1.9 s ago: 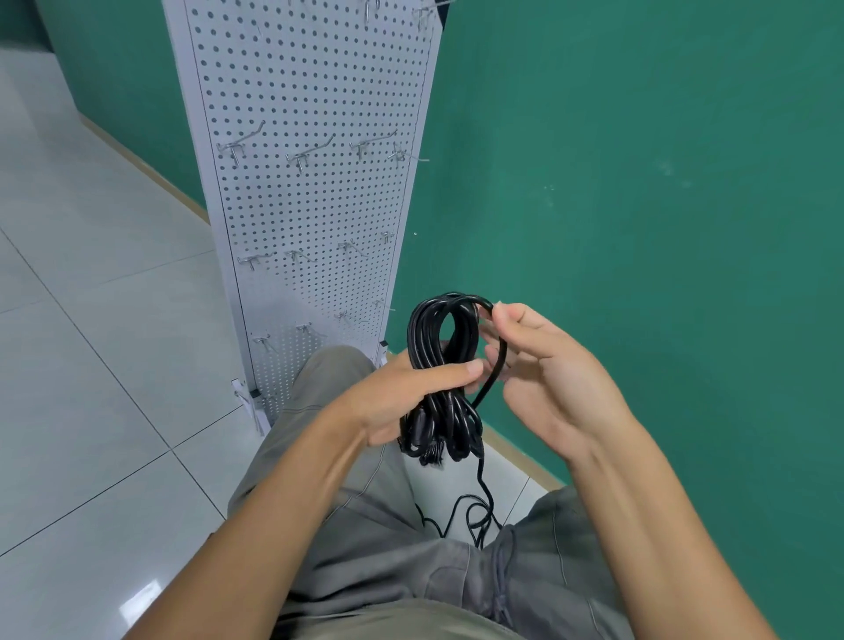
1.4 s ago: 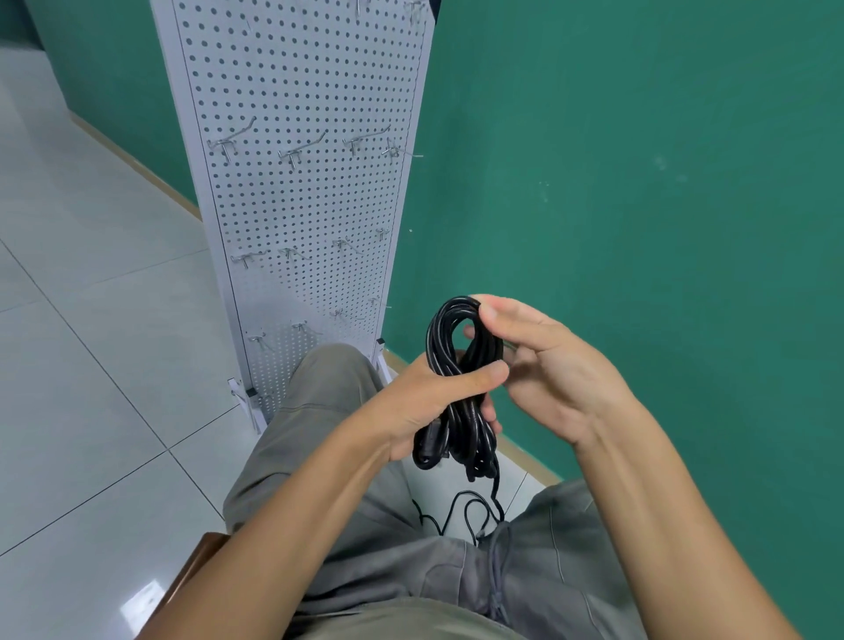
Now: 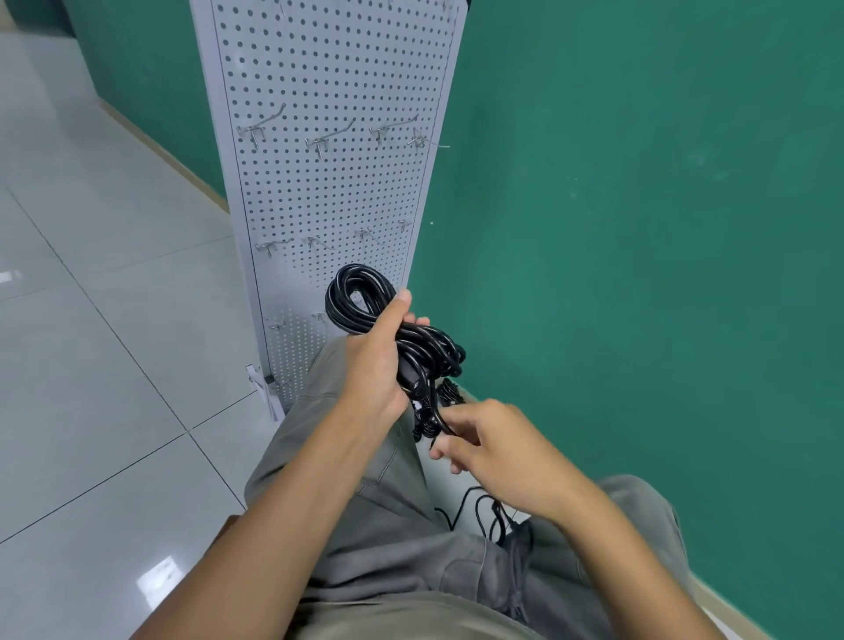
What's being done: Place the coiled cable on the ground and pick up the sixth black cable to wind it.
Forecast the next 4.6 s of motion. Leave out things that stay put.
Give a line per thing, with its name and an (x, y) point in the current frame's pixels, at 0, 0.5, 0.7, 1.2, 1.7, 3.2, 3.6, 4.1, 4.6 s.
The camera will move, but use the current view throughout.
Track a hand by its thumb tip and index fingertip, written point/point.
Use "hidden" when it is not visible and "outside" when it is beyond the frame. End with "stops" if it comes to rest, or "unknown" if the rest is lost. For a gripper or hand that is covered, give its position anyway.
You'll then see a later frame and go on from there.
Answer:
black power cable: (402, 337) (448, 358) (467, 380) (491, 365) (473, 370) (499, 391) (439, 327) (410, 322) (462, 370)
left hand: (413, 295)/(415, 320) (482, 331)/(470, 348) (513, 344)/(492, 373) (527, 393)/(523, 389) (512, 367)/(495, 361) (547, 380)/(534, 398) (469, 296)/(469, 314) (413, 286)/(423, 305) (487, 340)/(486, 361)
right hand: (440, 435)/(455, 452) (485, 418)/(500, 393) (490, 405)/(527, 357) (523, 361)/(565, 352) (576, 355)/(563, 372) (526, 299)/(517, 289) (516, 363)/(448, 386) (455, 407)/(467, 453) (516, 352)/(511, 347)

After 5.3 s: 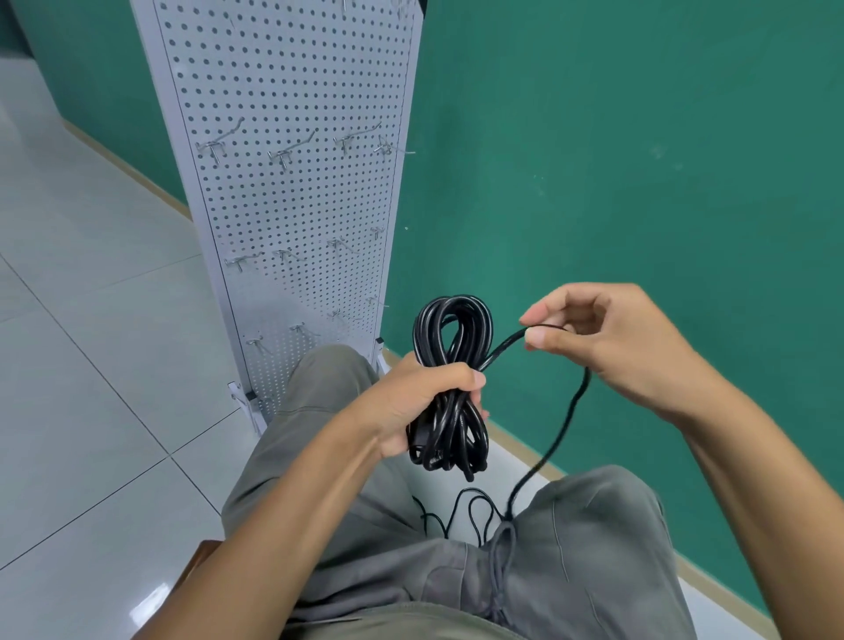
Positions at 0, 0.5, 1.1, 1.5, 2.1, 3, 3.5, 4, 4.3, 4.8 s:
black power cable: (451, 395) (513, 385) (489, 360) (493, 336) (503, 361) (492, 402) (485, 408) (482, 400) (493, 412) (494, 420)
left hand: (481, 388)/(475, 400) (545, 439)/(517, 443) (547, 353)/(533, 357) (546, 317)/(535, 331) (552, 321)/(541, 346) (536, 379)/(523, 402) (514, 377)/(502, 393) (517, 368)/(492, 381) (531, 391)/(527, 396) (528, 399)/(516, 416)
right hand: (525, 336)/(525, 328) (502, 306)/(503, 302) (584, 198)/(447, 304) (536, 280)/(521, 324) (519, 325)/(529, 366) (515, 371)/(537, 407) (514, 387)/(529, 415) (504, 369)/(520, 414) (546, 399)/(547, 428) (559, 421)/(558, 446)

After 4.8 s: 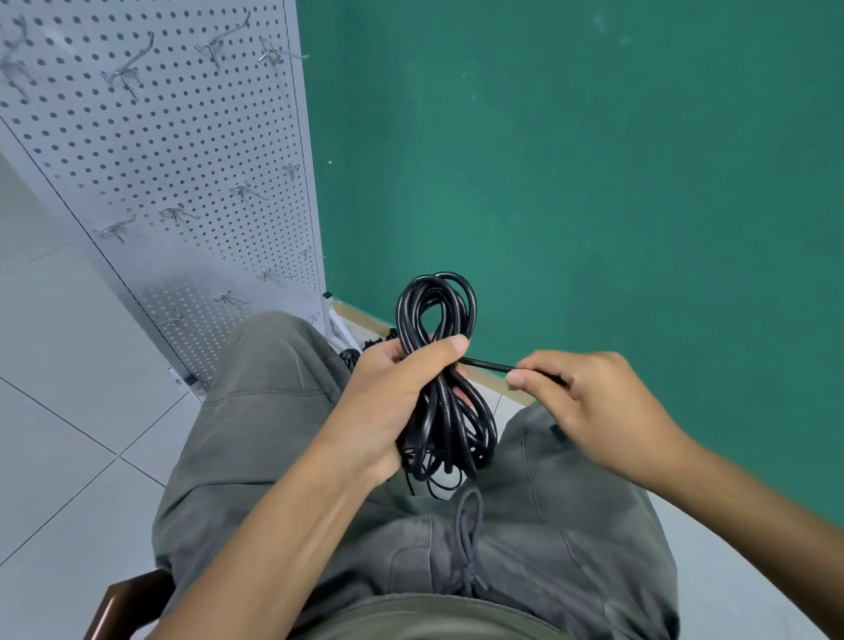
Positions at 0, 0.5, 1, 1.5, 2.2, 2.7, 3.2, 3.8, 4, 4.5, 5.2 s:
black power cable: (442, 377) (464, 438) (498, 425) (437, 367) (412, 363) (417, 354) (452, 395) (477, 377) (461, 374) (420, 339) (420, 362)
left hand: (476, 348)/(467, 367) (501, 404)/(461, 414) (545, 443)/(534, 419) (455, 335)/(410, 289) (399, 316)/(408, 334) (415, 319)/(417, 325) (489, 403)/(475, 370) (510, 384)/(471, 340) (476, 342)/(451, 314) (406, 274)/(434, 300) (448, 302)/(447, 317)
right hand: (513, 367)/(517, 392) (529, 365)/(549, 377) (421, 314)/(419, 329) (476, 282)/(415, 327) (416, 352)/(416, 349) (435, 333)/(467, 356) (472, 324)/(468, 329) (457, 294)/(453, 292) (452, 299)/(427, 302) (444, 312)/(432, 332) (473, 324)/(431, 318)

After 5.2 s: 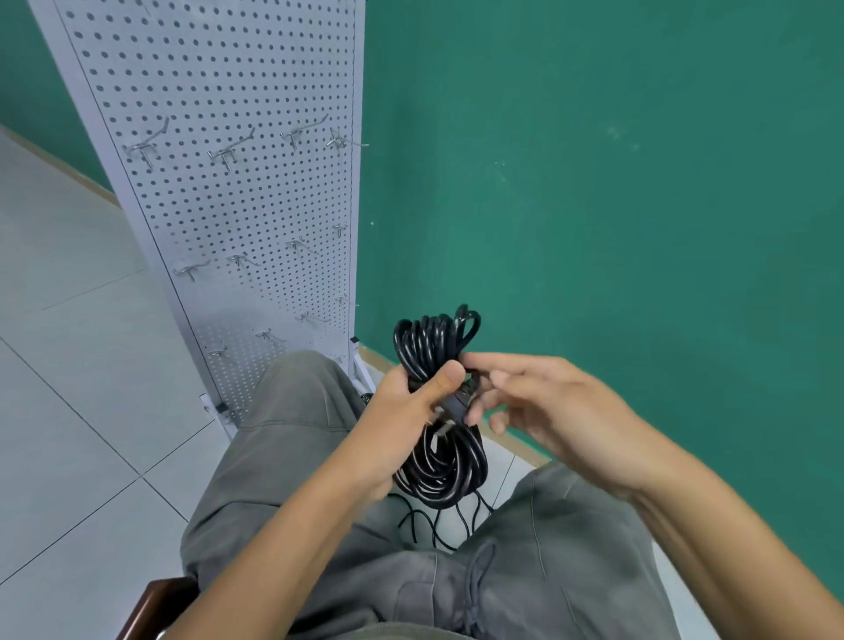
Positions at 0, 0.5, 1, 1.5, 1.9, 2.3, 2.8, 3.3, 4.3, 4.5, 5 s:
black power cable: (440, 406) (453, 412) (457, 418) (461, 420) (460, 423) (467, 426) (466, 423) (462, 420) (466, 427) (469, 433) (471, 425)
left hand: (469, 357)/(467, 369) (473, 357)/(501, 390) (453, 351)/(510, 400) (471, 352)/(503, 389) (469, 357)/(485, 384) (467, 367)/(487, 383) (466, 374)/(490, 377) (454, 360)/(482, 371) (476, 349)/(479, 375) (479, 364)/(485, 386) (463, 357)/(477, 378)
right hand: (489, 377)/(454, 369) (535, 382)/(528, 400) (515, 391)/(554, 424) (503, 373)/(547, 414) (495, 381)/(536, 410) (501, 389)/(507, 378) (501, 383)/(496, 360) (492, 379)/(480, 362) (492, 387)/(483, 377) (498, 398)/(496, 380) (562, 368)/(513, 394)

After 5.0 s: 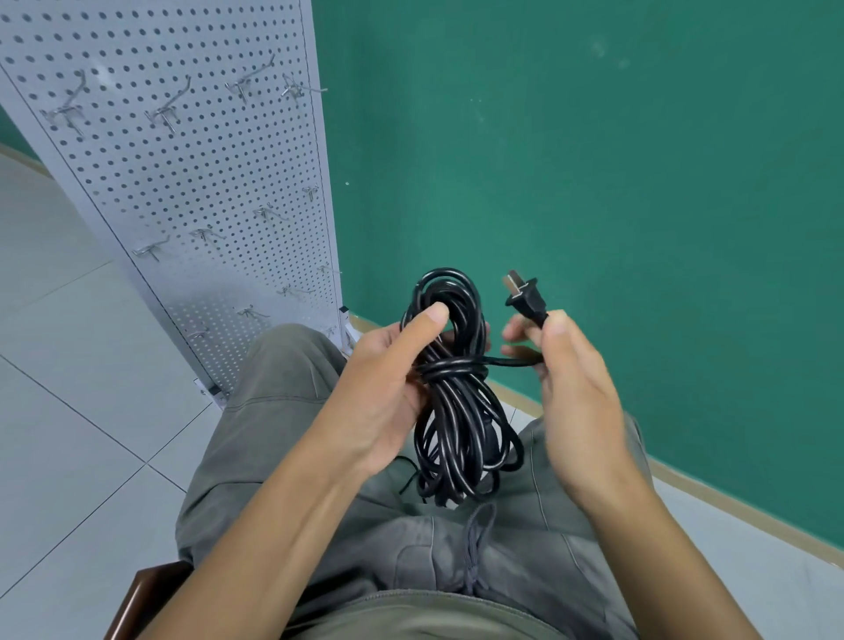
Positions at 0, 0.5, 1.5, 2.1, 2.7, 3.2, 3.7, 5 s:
black power cable: (455, 383) (455, 394) (519, 337) (548, 309) (543, 310) (519, 318) (507, 310) (444, 347)
left hand: (440, 312)/(460, 333) (439, 296)/(461, 335) (490, 270)/(523, 283) (526, 277)/(526, 303) (537, 232)/(507, 234) (528, 213)/(499, 246) (492, 279)/(508, 283) (446, 313)/(447, 320)
right hand: (547, 313)/(497, 346) (449, 368)/(496, 352) (516, 361)/(545, 290) (527, 328)/(520, 279) (520, 339)/(509, 266) (493, 344)/(502, 278) (480, 295)/(516, 260) (509, 325)/(516, 294)

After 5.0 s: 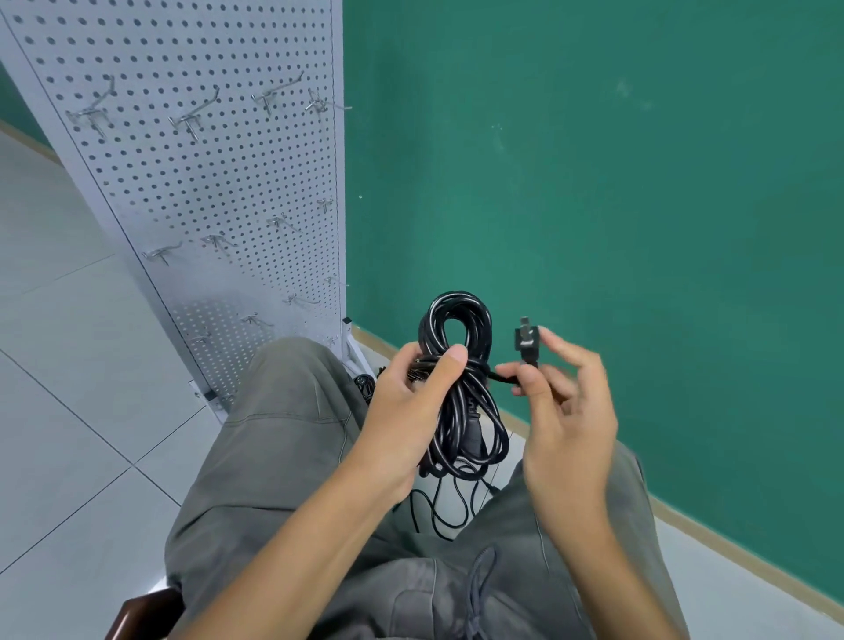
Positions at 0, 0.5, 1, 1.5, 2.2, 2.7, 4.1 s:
black power cable: (460, 383) (464, 399) (459, 394) (460, 407) (454, 399) (491, 395) (495, 384)
left hand: (464, 348)/(463, 353) (475, 367)/(474, 343) (464, 368)/(466, 340) (468, 385)/(477, 352) (433, 353)/(459, 340) (471, 356)/(467, 338) (503, 343)/(478, 340)
right hand: (528, 365)/(538, 336) (506, 379)/(498, 336) (501, 381)/(482, 344) (495, 378)/(492, 390) (491, 379)/(476, 357) (512, 353)/(508, 341) (506, 353)/(509, 347)

